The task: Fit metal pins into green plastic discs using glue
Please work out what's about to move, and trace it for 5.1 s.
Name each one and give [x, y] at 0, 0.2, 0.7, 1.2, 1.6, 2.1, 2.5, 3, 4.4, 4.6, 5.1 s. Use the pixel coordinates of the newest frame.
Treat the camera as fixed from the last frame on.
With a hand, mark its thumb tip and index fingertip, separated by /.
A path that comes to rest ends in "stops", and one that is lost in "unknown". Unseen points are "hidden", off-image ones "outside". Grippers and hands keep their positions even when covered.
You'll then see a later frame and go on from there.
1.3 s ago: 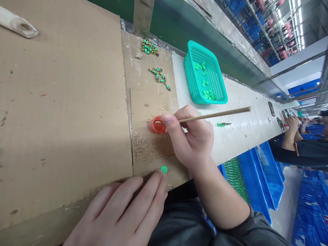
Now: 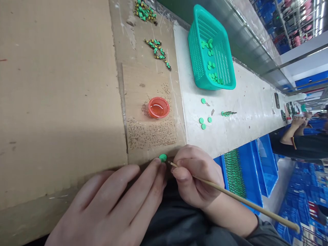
wooden glue applicator stick with metal tip: [233, 195] [233, 193] [256, 179] [202, 193] [192, 203] [203, 201] [212, 200] [232, 215] [244, 152] [227, 145] [213, 140]
left hand: [150, 195]/[161, 182] [151, 195]/[161, 181] [153, 187]/[163, 176] [163, 194]/[170, 179] unknown
right hand: [177, 173]/[174, 178] [178, 170]/[173, 176] [207, 167]/[187, 157] [174, 168]/[164, 176] [172, 178]/[167, 190] [181, 180]/[180, 187] [190, 179]/[188, 187] [209, 189]/[203, 196] [236, 155]/[245, 147] [220, 153]/[219, 149] [208, 154]/[198, 156]

